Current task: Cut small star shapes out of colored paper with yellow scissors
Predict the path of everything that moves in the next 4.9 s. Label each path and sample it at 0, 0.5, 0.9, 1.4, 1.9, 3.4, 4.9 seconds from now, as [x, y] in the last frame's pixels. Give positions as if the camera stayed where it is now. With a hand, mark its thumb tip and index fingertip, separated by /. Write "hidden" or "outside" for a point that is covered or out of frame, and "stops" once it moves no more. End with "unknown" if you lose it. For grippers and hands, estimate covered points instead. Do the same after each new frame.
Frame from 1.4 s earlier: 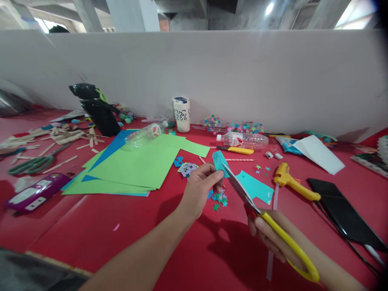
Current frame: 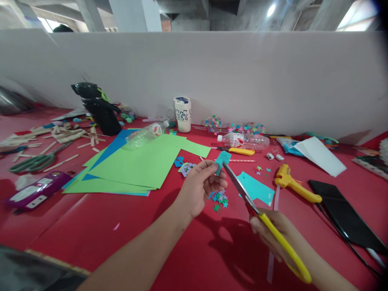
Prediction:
small turquoise paper piece: [222, 160] [220, 162] [221, 163] [224, 165] [224, 166] [222, 167] [226, 169]
right hand: [248, 215]/[262, 231] [250, 221]/[257, 233] [249, 222]/[256, 234] [252, 218]/[256, 236] [254, 218]/[265, 237] [252, 216]/[264, 233] [256, 217]/[262, 233]

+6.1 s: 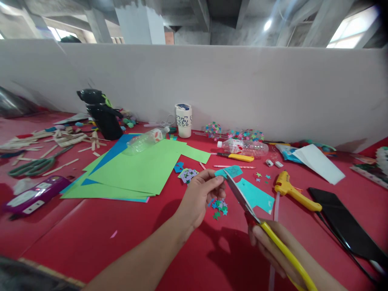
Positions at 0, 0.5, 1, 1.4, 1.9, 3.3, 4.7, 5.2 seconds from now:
yellow-handled scissors: [263, 225] [263, 225] [262, 225] [261, 224] [260, 222] [265, 200] [278, 226] [277, 227]
small turquoise paper piece: [229, 172] [228, 172] [228, 173] [227, 173] [227, 172] [250, 206] [232, 177] [232, 179]
left hand: [222, 178]/[219, 183] [222, 179]/[220, 183] [221, 177]/[219, 183] [220, 177]/[218, 177] [222, 178]/[219, 180] [250, 215]/[246, 215] [231, 183]/[228, 185] [232, 185]/[228, 187]
right hand: [251, 225]/[255, 244] [246, 225]/[257, 244] [247, 224]/[258, 244] [249, 223]/[258, 244] [249, 221]/[253, 243] [255, 211]/[262, 219] [272, 239]/[272, 244] unknown

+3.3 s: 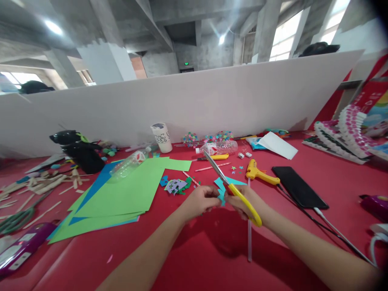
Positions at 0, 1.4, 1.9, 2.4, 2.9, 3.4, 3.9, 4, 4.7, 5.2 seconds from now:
yellow-handled scissors: [231, 188] [241, 204] [243, 206] [244, 208] [242, 205] [239, 205] stops
small turquoise paper piece: [221, 196] [201, 177] stops
left hand: [221, 203]/[220, 204] [201, 182]/[199, 184] stops
right hand: [226, 199]/[231, 203] [234, 214]/[241, 220] unknown

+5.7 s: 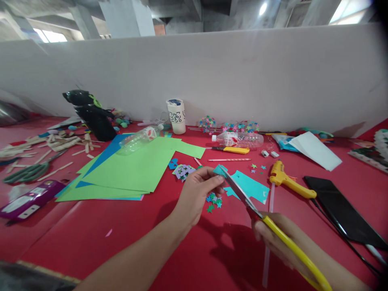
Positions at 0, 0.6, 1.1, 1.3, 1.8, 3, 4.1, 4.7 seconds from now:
left hand: [223, 178]/[222, 180] [222, 177]/[221, 180] [215, 173]/[215, 175] [220, 175]/[219, 176] [216, 172]/[216, 175] [217, 177]/[215, 180] stops

